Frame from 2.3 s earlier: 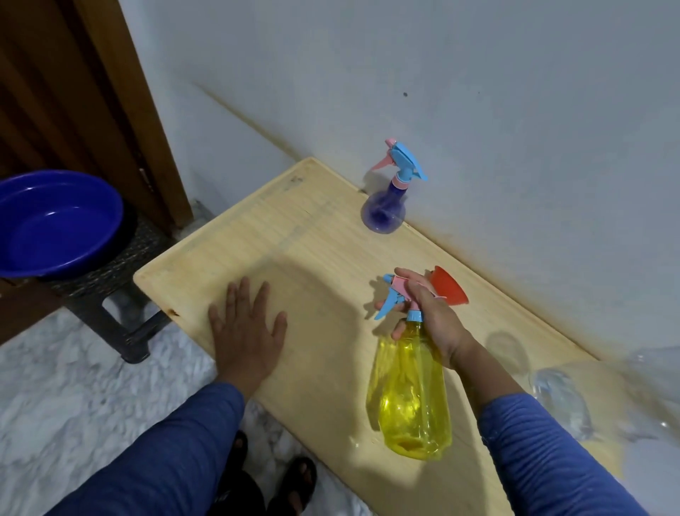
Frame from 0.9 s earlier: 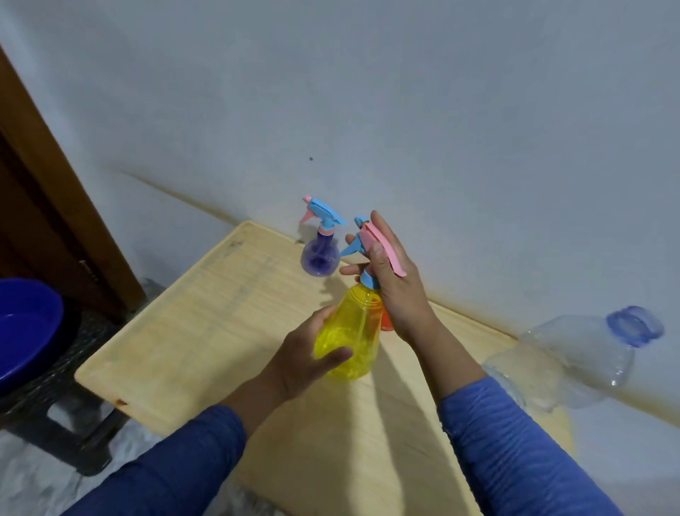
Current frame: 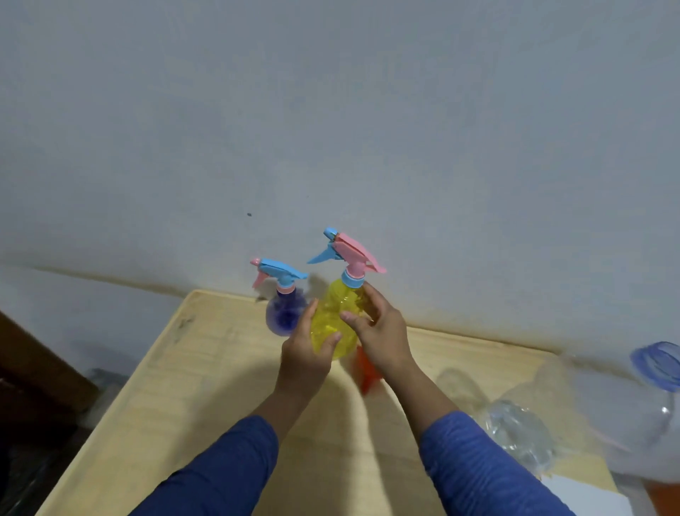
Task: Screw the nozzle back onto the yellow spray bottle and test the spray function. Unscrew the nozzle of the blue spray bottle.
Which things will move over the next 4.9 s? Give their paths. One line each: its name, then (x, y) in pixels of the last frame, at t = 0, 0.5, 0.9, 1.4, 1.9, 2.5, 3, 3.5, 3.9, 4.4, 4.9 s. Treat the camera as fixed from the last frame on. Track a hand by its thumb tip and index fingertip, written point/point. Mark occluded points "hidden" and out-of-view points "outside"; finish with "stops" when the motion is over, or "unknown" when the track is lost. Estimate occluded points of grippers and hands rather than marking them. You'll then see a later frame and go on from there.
blue-purple spray bottle body: (286, 313) (286, 313) (286, 313) (286, 313) (286, 313) (280, 311) (253, 316) (341, 429) (375, 482) (374, 492) (372, 479)
blue spray nozzle with pink trigger: (280, 272) (280, 272) (280, 272) (280, 272) (280, 272) (278, 272) (242, 276) (346, 391) (392, 455) (393, 484) (392, 487)
left hand: (337, 331)/(316, 300) (341, 325)/(324, 299) (343, 322)/(324, 301) (312, 333)/(297, 324) (269, 321)/(262, 302) (274, 326)/(277, 286) (245, 333)/(243, 292) (337, 457)/(334, 404) (381, 515)/(378, 454) (389, 505)/(372, 459) (383, 508)/(370, 455)
right hand: (342, 316)/(350, 281) (342, 312)/(356, 282) (342, 311)/(356, 280) (356, 332)/(363, 326) (295, 332)/(304, 317) (283, 313)/(289, 295) (255, 315)/(264, 296) (344, 429)/(350, 406) (380, 489)/(386, 463) (374, 471)/(409, 448) (381, 480)/(394, 432)

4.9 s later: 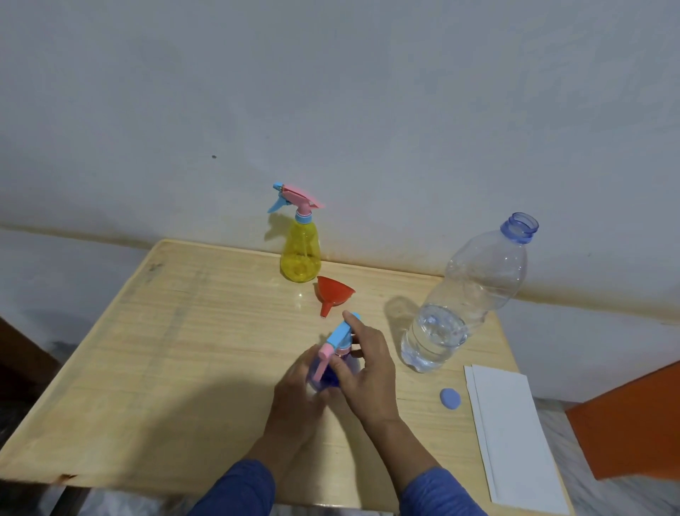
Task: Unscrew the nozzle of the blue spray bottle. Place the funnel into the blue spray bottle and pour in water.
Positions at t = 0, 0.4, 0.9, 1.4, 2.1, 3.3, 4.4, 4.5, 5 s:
blue spray nozzle with pink trigger: (338, 337) (347, 341) (344, 341) (344, 337) (342, 215) (361, 320) (379, 338) stops
red plastic funnel: (333, 294) (333, 294) (333, 294) (333, 294) (333, 294) (333, 294) (331, 286) (334, 283) (314, 305)
left hand: (338, 387)/(328, 349) (338, 390)/(326, 345) (339, 389)/(326, 342) (338, 387)/(322, 342) (337, 392)/(320, 343) (349, 383)/(324, 340) (349, 378)/(329, 340) (349, 381)/(330, 340) (346, 383)/(331, 340)
right hand: (334, 354)/(342, 313) (338, 349)/(350, 305) (330, 349)/(346, 298) (338, 342)/(348, 294) (335, 241)/(361, 193) (359, 333)/(377, 310) (349, 286)/(345, 279) (354, 285)/(348, 277) (334, 313)/(335, 276)

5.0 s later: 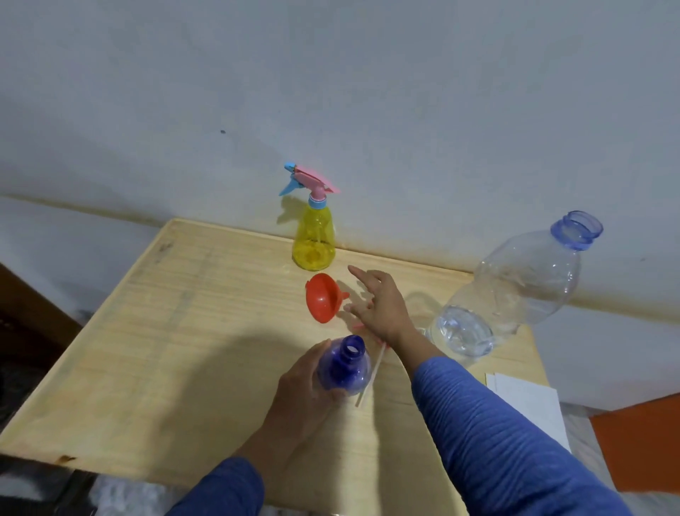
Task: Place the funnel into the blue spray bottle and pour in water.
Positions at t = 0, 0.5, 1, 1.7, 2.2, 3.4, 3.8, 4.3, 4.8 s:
red plastic funnel: (325, 298) (328, 290) (380, 271) (362, 330) stops
large clear plastic water bottle: (513, 289) (513, 289) (513, 289) (513, 289) (506, 306) (516, 362) (521, 368) (510, 357) (504, 352)
right hand: (346, 308)/(349, 268) (334, 313)/(327, 276) (388, 291)/(406, 258) (361, 365)/(390, 304) (471, 315)/(584, 293) (489, 368)/(452, 292) (500, 373)/(440, 305) (500, 364)/(429, 304) (491, 361)/(429, 298)

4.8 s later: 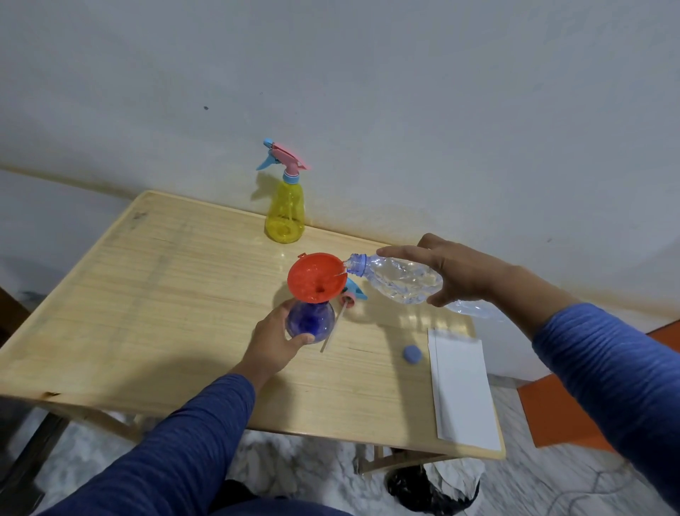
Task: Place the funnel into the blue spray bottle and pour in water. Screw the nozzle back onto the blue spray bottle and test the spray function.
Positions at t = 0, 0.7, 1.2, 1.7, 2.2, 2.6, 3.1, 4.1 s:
large clear plastic water bottle: (433, 284) (452, 251) stops
right hand: (426, 300)/(380, 246) (430, 255)/(473, 179) (422, 250)/(502, 209) (449, 252)/(511, 222) (359, 301)/(364, 271) (342, 302)/(340, 291) (346, 292)/(342, 280) (335, 269)/(329, 263)

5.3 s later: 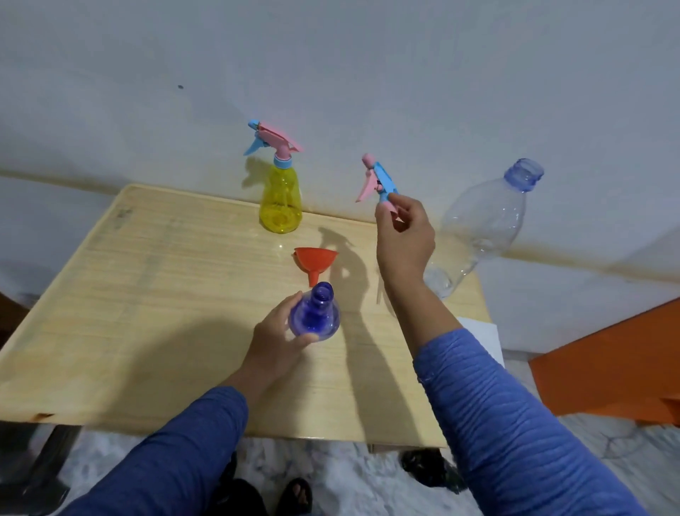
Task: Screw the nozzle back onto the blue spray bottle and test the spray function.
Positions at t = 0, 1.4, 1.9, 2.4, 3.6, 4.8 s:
blue spray nozzle with pink trigger: (381, 181) (322, 267) (321, 266) (327, 266) (328, 274) (325, 274)
right hand: (386, 205)/(388, 197) (319, 290)/(333, 255) (319, 291)/(323, 247) (320, 289)/(328, 247) (323, 300)/(327, 260) (305, 298)/(324, 256)

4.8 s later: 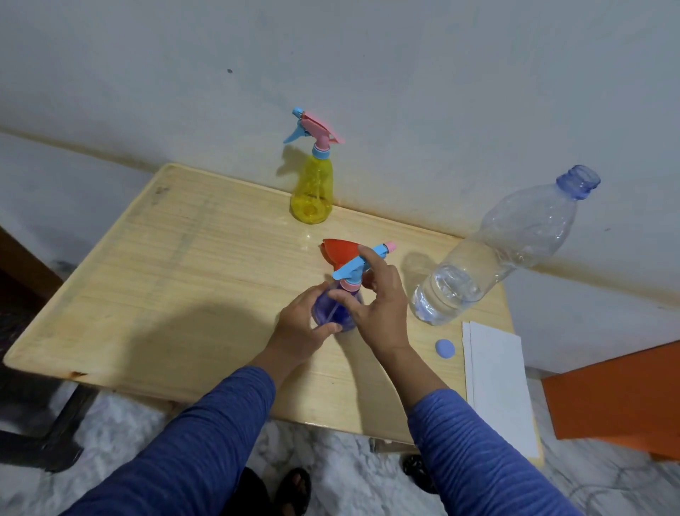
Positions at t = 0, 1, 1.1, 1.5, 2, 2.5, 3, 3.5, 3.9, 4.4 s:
blue-purple spray bottle body: (336, 307) (335, 306) (334, 307) (334, 307) (335, 307) (334, 306) (341, 296) (345, 332) stops
blue spray nozzle with pink trigger: (359, 265) (359, 265) (358, 266) (357, 268) (357, 266) (360, 268) (379, 238) (319, 251) (310, 262) (308, 261)
left hand: (339, 328)/(333, 289) (340, 326)/(332, 285) (339, 326)/(332, 287) (341, 326)/(331, 285) (340, 326)/(332, 286) (339, 326)/(331, 286) (308, 323)/(292, 287) (201, 318)/(173, 299) stops
right hand: (335, 288)/(358, 247) (343, 283)/(360, 243) (339, 282)/(362, 243) (341, 285)/(358, 246) (339, 284)/(356, 248) (335, 286)/(392, 245) (364, 253)/(392, 204) (321, 239)/(308, 236) (310, 250)/(297, 252) (307, 248)/(296, 248)

